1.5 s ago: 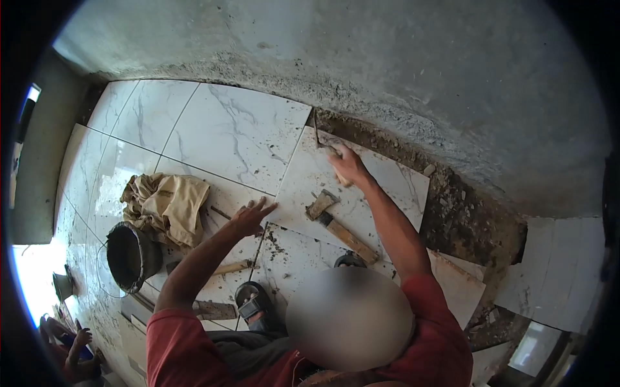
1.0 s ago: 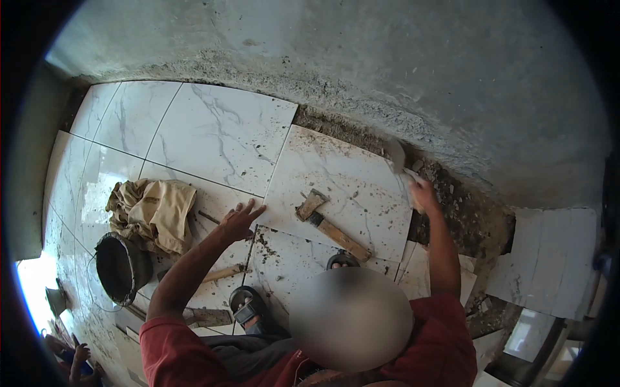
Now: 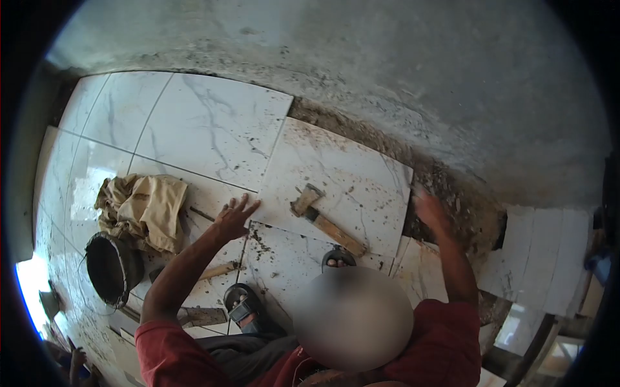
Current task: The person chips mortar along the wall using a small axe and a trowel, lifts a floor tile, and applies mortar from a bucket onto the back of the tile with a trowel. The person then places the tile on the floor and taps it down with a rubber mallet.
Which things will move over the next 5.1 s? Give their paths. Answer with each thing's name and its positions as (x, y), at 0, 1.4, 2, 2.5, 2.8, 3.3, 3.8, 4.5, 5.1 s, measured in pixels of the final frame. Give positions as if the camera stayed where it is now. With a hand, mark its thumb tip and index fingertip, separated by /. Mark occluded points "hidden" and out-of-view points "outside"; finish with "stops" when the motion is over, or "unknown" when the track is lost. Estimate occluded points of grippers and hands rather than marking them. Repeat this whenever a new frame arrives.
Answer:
trowel with wooden handle: (419, 191) (439, 226) (402, 272) stops
small axe with wooden handle: (325, 223) (325, 223) (323, 222) (361, 156) (344, 137) (347, 131) (333, 115) (314, 117) (318, 113)
left hand: (246, 236)/(259, 203) (245, 232)/(260, 201) (253, 225)/(262, 194) stops
right hand: (418, 202)/(419, 190) (435, 251)/(442, 245) (342, 244)/(349, 222) (373, 167)/(374, 153) (363, 142)/(363, 132) (363, 139)/(364, 128) (351, 129)/(353, 121) (332, 125)/(335, 116) (339, 121)/(339, 119)

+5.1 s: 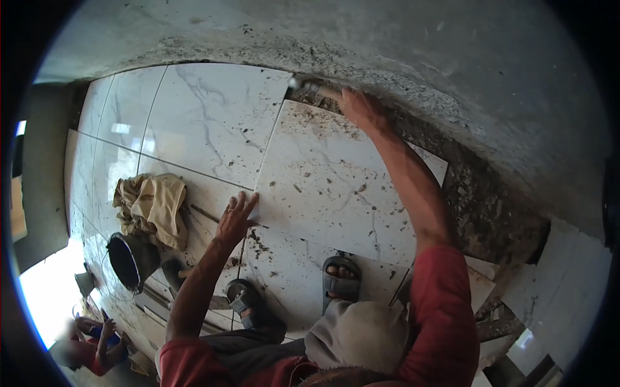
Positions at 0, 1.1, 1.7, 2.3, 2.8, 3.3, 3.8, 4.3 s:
small axe with wooden handle: (324, 92) (384, 107) (396, 112) (411, 127) (425, 127) (437, 127) (415, 121) (430, 145)
right hand: (346, 102)/(349, 99) (402, 119)/(403, 110) (417, 128)/(417, 118) (427, 134)/(429, 125) (443, 140)/(445, 131) (453, 143)/(455, 137) (429, 130)/(433, 124) (440, 146)/(439, 133)

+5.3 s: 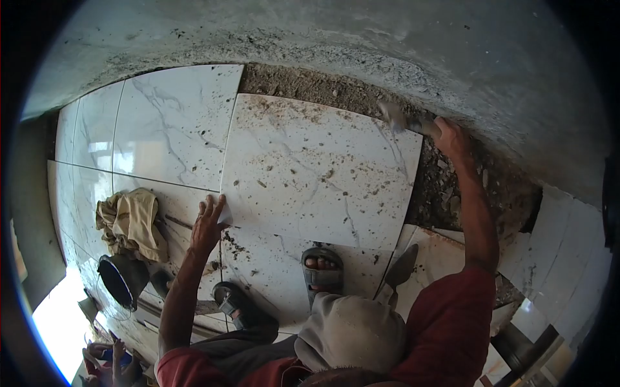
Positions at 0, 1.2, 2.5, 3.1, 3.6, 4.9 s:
trowel with wooden handle: (400, 269) (400, 269) (400, 269) (400, 269) (400, 269) (251, 116)
small axe with wooden handle: (417, 125) (446, 125) (447, 145) (452, 146) (462, 156) (463, 199)
right hand: (439, 131)/(440, 119) (457, 136)/(458, 123) (469, 148)/(466, 137) (469, 146)/(467, 134) (471, 176)/(478, 166) (252, 134)/(256, 136)

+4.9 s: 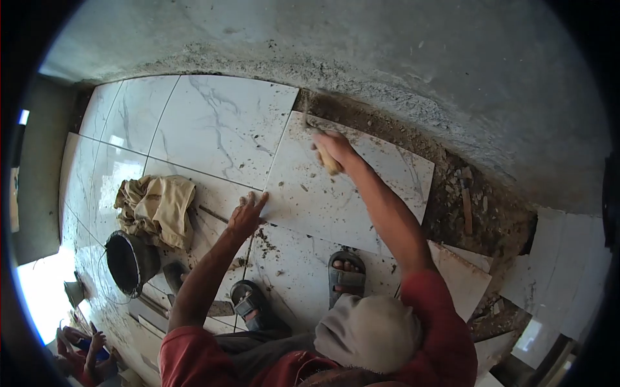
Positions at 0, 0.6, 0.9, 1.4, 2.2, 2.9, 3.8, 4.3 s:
trowel with wooden handle: (311, 126) (432, 165) (384, 161) (324, 123) (395, 162) (401, 152) (435, 198) (337, 92)
right hand: (314, 138)/(314, 142) (443, 182)/(438, 179) (393, 175)/(390, 168) (330, 135)/(328, 137) (405, 180)/(407, 169) (406, 169)/(408, 158) (434, 203)/(438, 193) (358, 106)/(353, 98)

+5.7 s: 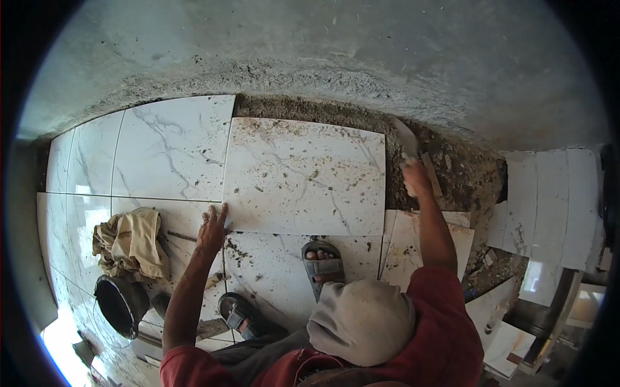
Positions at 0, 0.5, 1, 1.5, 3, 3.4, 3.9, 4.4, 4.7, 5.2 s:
trowel with wooden handle: (408, 147) (427, 174) stops
white marble-patterned floor tile: (305, 174) (303, 173) (302, 169) (301, 154) stops
left hand: (227, 232)/(225, 205) (231, 233)/(218, 211) (226, 210)/(224, 211) (227, 190)/(224, 191) (238, 202)/(225, 181) (238, 202)/(224, 180) (238, 202)/(226, 177) (238, 202)/(226, 178) (239, 200)/(228, 175) (239, 206)/(226, 182)
right hand: (403, 164)/(406, 162) (374, 190)/(383, 183) (385, 175)/(384, 177) (386, 162)/(384, 164) (279, 177)/(283, 149) (263, 137)/(274, 112) (347, 150)/(366, 134) (318, 156)/(333, 133) (340, 160)/(360, 137) (302, 164)/(313, 137)

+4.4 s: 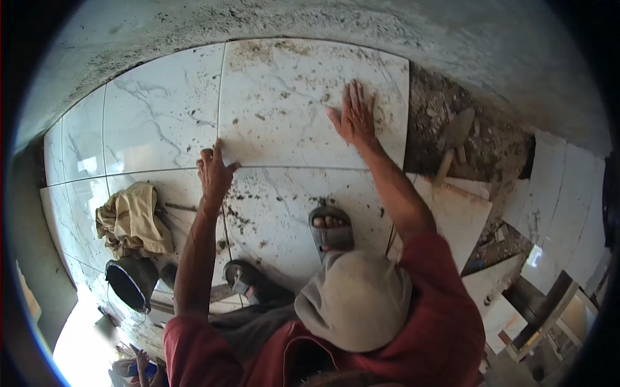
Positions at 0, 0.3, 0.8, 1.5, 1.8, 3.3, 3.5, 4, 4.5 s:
left hand: (235, 166)/(219, 141) (236, 163)/(221, 138) (237, 170)/(220, 146) (282, 198)/(265, 169) (250, 208)/(251, 173) (245, 181)/(226, 158) (248, 184)/(229, 161) (225, 183)/(208, 166) (211, 150)/(221, 152)
right hand: (328, 110)/(347, 83) (355, 117)/(382, 91) (308, 120)/(321, 88) (284, 123)/(286, 92) (293, 137)/(294, 109) (397, 156)/(410, 152) (397, 148)/(409, 146) (407, 137)/(413, 146) (415, 134)/(415, 135)

